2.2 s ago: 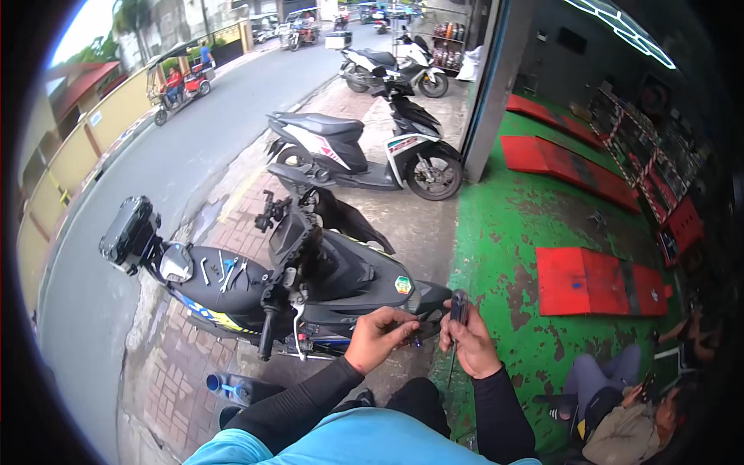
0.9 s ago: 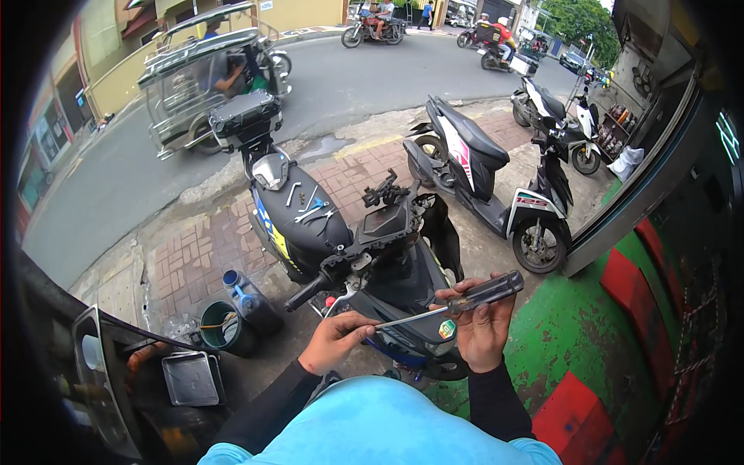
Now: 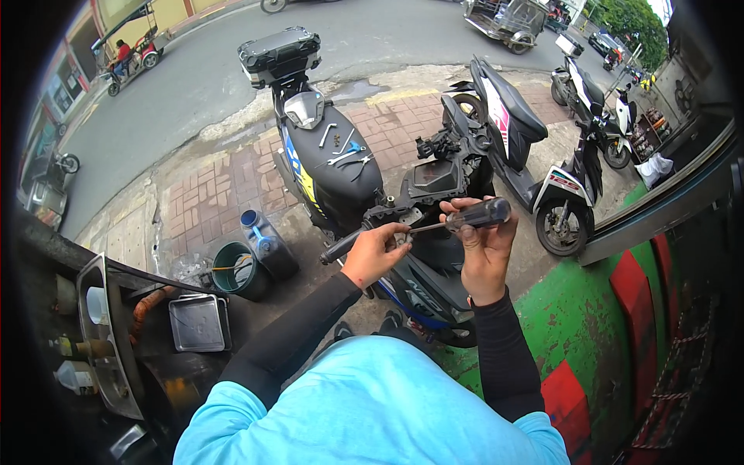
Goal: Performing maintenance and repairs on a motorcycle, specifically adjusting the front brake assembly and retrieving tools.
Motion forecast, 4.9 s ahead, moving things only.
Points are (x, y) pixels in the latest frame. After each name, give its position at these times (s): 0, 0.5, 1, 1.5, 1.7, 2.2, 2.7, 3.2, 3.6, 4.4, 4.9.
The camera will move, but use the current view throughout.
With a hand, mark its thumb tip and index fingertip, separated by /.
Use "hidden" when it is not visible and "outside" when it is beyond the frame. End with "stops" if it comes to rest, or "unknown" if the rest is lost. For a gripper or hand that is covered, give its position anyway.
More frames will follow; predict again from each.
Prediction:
dark-handled screwdriver: (460, 220) (439, 193) (408, 159) (412, 166) (407, 167) (404, 169) (409, 169) (467, 157) (480, 166) (488, 173) (486, 172)
left hand: (410, 249)/(407, 233) (408, 240)/(400, 220) (411, 206)/(401, 195) (408, 208)/(410, 198) (408, 212)/(406, 201) (409, 206)/(403, 202) (393, 209)/(394, 203) (381, 207)/(382, 189) (405, 211)/(402, 195) stops
right hand: (462, 227)/(484, 200) (435, 199)/(451, 171) (399, 173)/(412, 159) (407, 189)/(403, 177) (404, 189)/(405, 182) (403, 193)/(407, 190) (405, 193)/(409, 186) (445, 174)/(434, 168) (463, 171)/(450, 164) (470, 180)/(454, 171) (466, 180)/(452, 175)

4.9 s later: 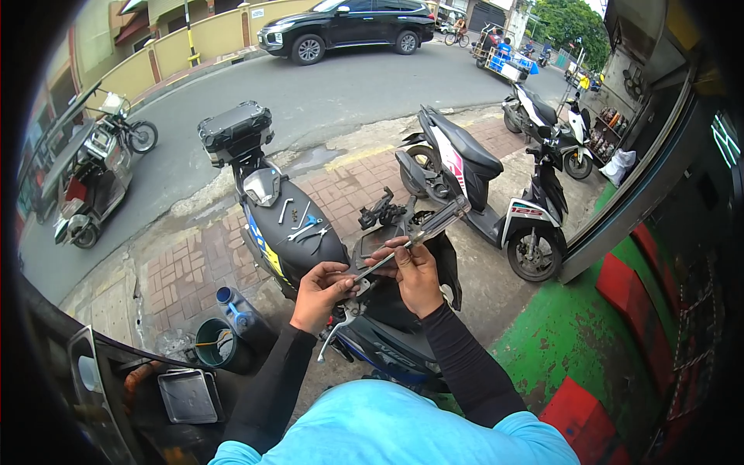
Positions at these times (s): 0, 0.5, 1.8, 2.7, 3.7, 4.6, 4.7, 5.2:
dark-handled screwdriver: (420, 236) (424, 241) (369, 236) (368, 234) (368, 238) (358, 233) (359, 235) (345, 244)
left hand: (350, 283)/(346, 269) (351, 278)/(349, 270) (364, 282)/(363, 270) (369, 268)/(365, 258) (370, 273)/(368, 266) (371, 272)/(373, 263) (371, 272)/(372, 264) (361, 280)/(359, 275)
right hand: (398, 249)/(385, 247) (405, 250)/(391, 246) (364, 255)/(361, 252) (360, 258)/(367, 251) (363, 261)/(368, 254) (351, 218)/(373, 201) (349, 218)/(375, 203) (350, 223)/(349, 207)

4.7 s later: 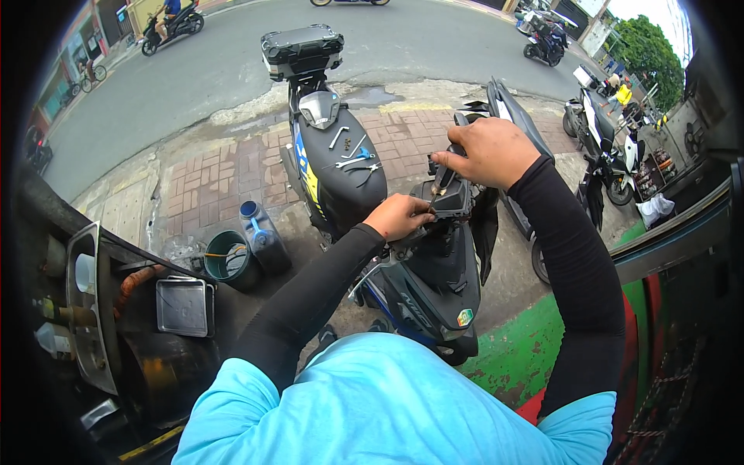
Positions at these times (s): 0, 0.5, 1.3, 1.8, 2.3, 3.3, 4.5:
dark-handled screwdriver: (443, 177) (431, 180) (423, 190) (420, 180) (417, 179) (423, 185) (164, 347)
left hand: (430, 219)/(432, 211) (418, 225)/(417, 219) (416, 226)/(416, 218) (414, 224)/(415, 217) (413, 224)/(414, 216) (411, 222)/(413, 216) (167, 349)/(163, 343)
right hand: (441, 156)/(467, 150) (443, 161)/(445, 145) (423, 169)/(445, 142) (414, 176)/(427, 151) (416, 182)/(432, 158) (421, 172)/(455, 160) (97, 303)/(91, 292)

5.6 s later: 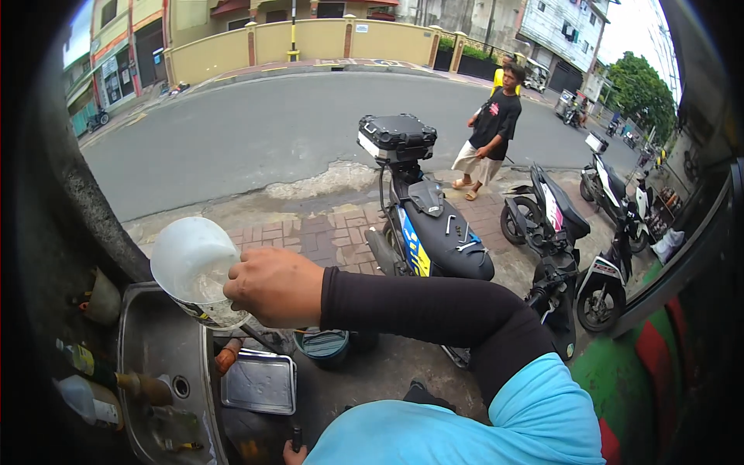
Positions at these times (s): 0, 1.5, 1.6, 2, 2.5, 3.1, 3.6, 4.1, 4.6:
dark-handled screwdriver: (296, 441) (338, 422) (338, 423) (348, 424) (346, 424) (344, 430) (345, 433) stops
white plastic tub with label: (202, 272) (592, 312) (591, 312) (596, 306) (596, 299) (591, 296) (588, 298) (595, 297) (586, 300)
left hand: (302, 440)/(296, 437) (342, 430)/(333, 420) (343, 430)/(334, 421) (351, 432)/(347, 428) (349, 432)/(346, 429) (347, 438)/(344, 435) (349, 441)/(345, 438) stops
right hand: (245, 307)/(249, 299) (601, 317)/(603, 313) (602, 317)/(604, 313) (606, 310)/(609, 305) (607, 302)/(610, 296) (605, 297)/(607, 291) (604, 297)/(606, 291) (609, 296)/(612, 289) (607, 301)/(612, 294)

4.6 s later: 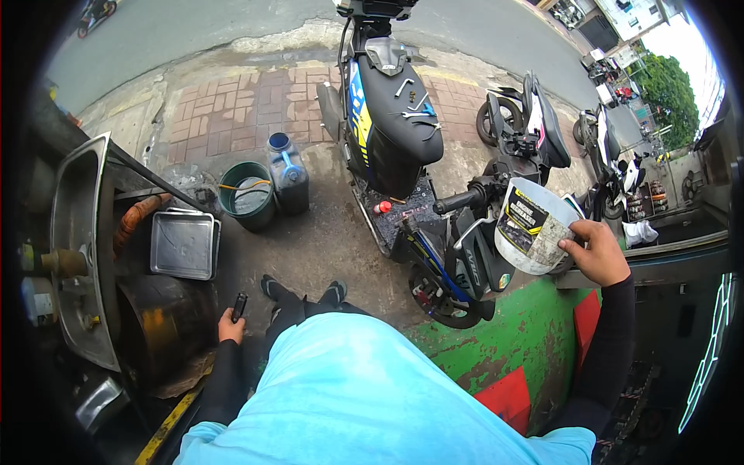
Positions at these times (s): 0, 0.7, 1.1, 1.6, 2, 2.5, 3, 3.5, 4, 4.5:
dark-handled screwdriver: (238, 309) (221, 338) (217, 365) (195, 345) (179, 328) (244, 284) (382, 351) (333, 421) (349, 426) (363, 431)
white plastic tub with label: (536, 227) (165, 146) (50, 213) (74, 210) (78, 210) (78, 210) (78, 210) hidden hidden hidden
left hand: (241, 320)/(239, 316) (227, 344)/(221, 341) (224, 370)/(218, 368) (224, 373)/(219, 370) (189, 334)/(186, 328) (240, 288)/(251, 276) (368, 350)/(387, 347) (332, 284)/(342, 277) (347, 264)/(352, 253) (376, 300)/(376, 287)
right hand: (565, 245)/(575, 239) (234, 163)/(222, 151) (66, 209)/(67, 201) (88, 220)/(89, 219) (103, 241)/(102, 229) (258, 290)/(269, 279) (381, 368)/(372, 371) (352, 422)/(336, 424) (323, 422)/(302, 417) (361, 433)/(357, 434)

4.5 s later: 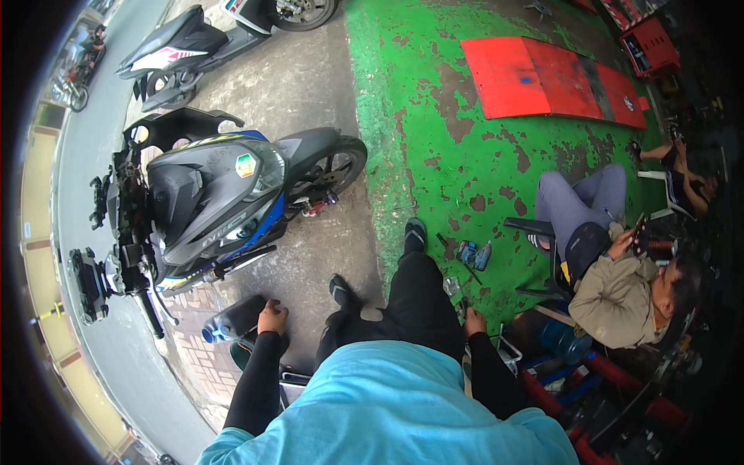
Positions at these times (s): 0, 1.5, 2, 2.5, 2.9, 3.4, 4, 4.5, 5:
dark-handled screwdriver: (466, 309) (453, 212) (452, 211) (451, 199) (356, 210) (309, 216) hidden hidden hidden
left hand: (285, 312)/(277, 304) (312, 206)/(307, 207) (310, 206)/(306, 207) (307, 214)/(300, 213) (308, 202)/(302, 199) (312, 202)/(302, 201) (314, 199)/(306, 200) (312, 203)/(304, 205) (312, 201)/(311, 200)
right hand: (467, 314)/(469, 316) (459, 225)/(468, 221) (456, 221)/(465, 216) (452, 209)/(456, 205) (371, 212)/(358, 207) (316, 214)/(312, 211) (300, 224)/(295, 216) stops

